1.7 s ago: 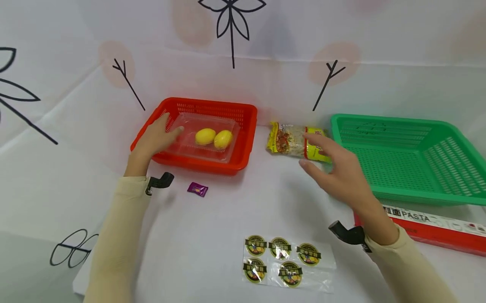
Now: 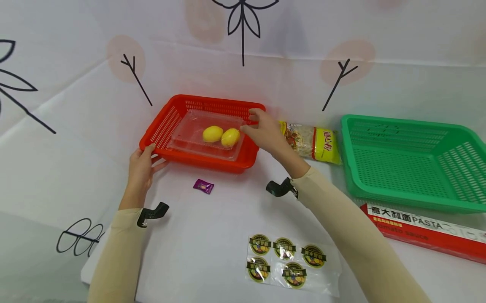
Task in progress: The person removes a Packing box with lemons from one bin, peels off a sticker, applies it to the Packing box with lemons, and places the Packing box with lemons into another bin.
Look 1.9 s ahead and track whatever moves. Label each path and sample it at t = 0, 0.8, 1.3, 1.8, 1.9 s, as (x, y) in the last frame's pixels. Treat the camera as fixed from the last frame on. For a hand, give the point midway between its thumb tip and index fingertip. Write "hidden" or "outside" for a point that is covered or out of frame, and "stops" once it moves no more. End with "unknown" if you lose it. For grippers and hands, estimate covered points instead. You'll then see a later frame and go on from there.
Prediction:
right hand: (251, 119) (242, 123) (238, 125) (235, 120) (234, 121)

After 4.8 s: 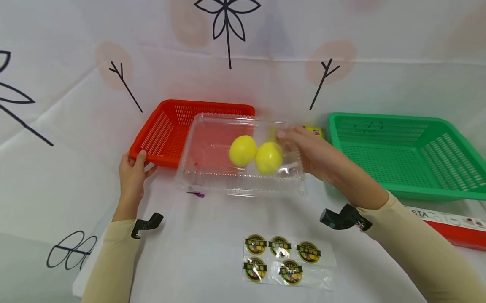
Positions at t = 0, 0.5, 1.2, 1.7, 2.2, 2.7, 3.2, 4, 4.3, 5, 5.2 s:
clear plastic box with two lemons: (241, 155) (266, 182) (284, 205) (288, 205) (287, 198) (288, 183) stops
white sticker backing sheet: (289, 261) (289, 261) (289, 261) (289, 261) (289, 261) (289, 261) (289, 261) (282, 274) (289, 270) (283, 216) (281, 212)
round black and gold sticker: (308, 252) (308, 252) (308, 252) (308, 252) (308, 252) (308, 252) (308, 252) (304, 271) (313, 269) (309, 203) (306, 199)
left hand: (145, 148) (144, 147) (146, 148) (151, 154) (173, 173) (240, 195) (246, 217) (250, 261) (254, 259) (253, 208) (250, 195)
right hand: (284, 133) (313, 155) (330, 185) (327, 189) (326, 185) (326, 187) (350, 197) (359, 219) (361, 219) (337, 206) (334, 204)

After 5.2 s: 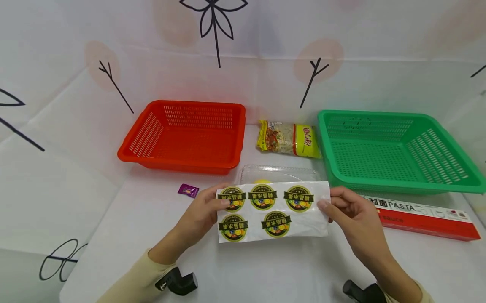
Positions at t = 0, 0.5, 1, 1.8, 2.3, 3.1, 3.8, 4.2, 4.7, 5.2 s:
white sticker backing sheet: (273, 211) (267, 231) (270, 248) (283, 220) (284, 215) (296, 220) (296, 223) (294, 242) (294, 266) (293, 270)
round black and gold sticker: (298, 198) (290, 207) (279, 220) (256, 220) (268, 225) (278, 236) (279, 240) (271, 245) (271, 255) (269, 262)
left hand: (242, 195) (251, 206) (270, 225) (251, 207) (260, 219) (267, 231) (269, 236) (268, 232) (272, 236) (264, 245)
right hand: (326, 201) (318, 204) (301, 200) (303, 210) (293, 216) (273, 233) (273, 237) (272, 239) (271, 249) (273, 254)

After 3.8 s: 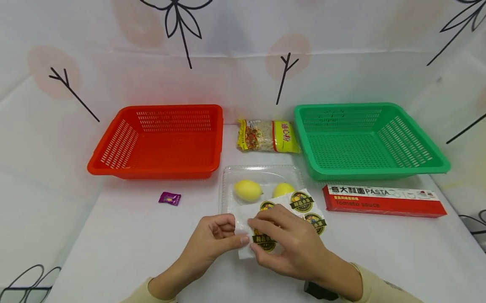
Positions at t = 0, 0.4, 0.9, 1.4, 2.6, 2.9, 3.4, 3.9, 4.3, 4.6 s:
white sticker backing sheet: (279, 221) (279, 239) (280, 263) (280, 267) (263, 279) stops
round black and gold sticker: (264, 239) (257, 245) (257, 256) (256, 262) (260, 236) (253, 221) (252, 209) (256, 206) (260, 195) (262, 190)
left hand: (254, 236) (254, 232) (258, 236) (250, 245) (257, 235) (250, 224) (248, 211) (253, 207) (258, 199) (260, 194)
right hand: (257, 237) (257, 239) (256, 250) (259, 254) (260, 223) (264, 221) (271, 215) (274, 209) (277, 196) (280, 191)

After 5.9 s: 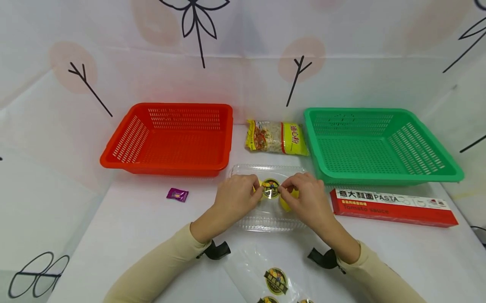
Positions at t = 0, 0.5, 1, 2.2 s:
left hand: (266, 191) (266, 192) (266, 192) (253, 188)
right hand: (288, 191) (287, 191) (289, 191) (304, 188)

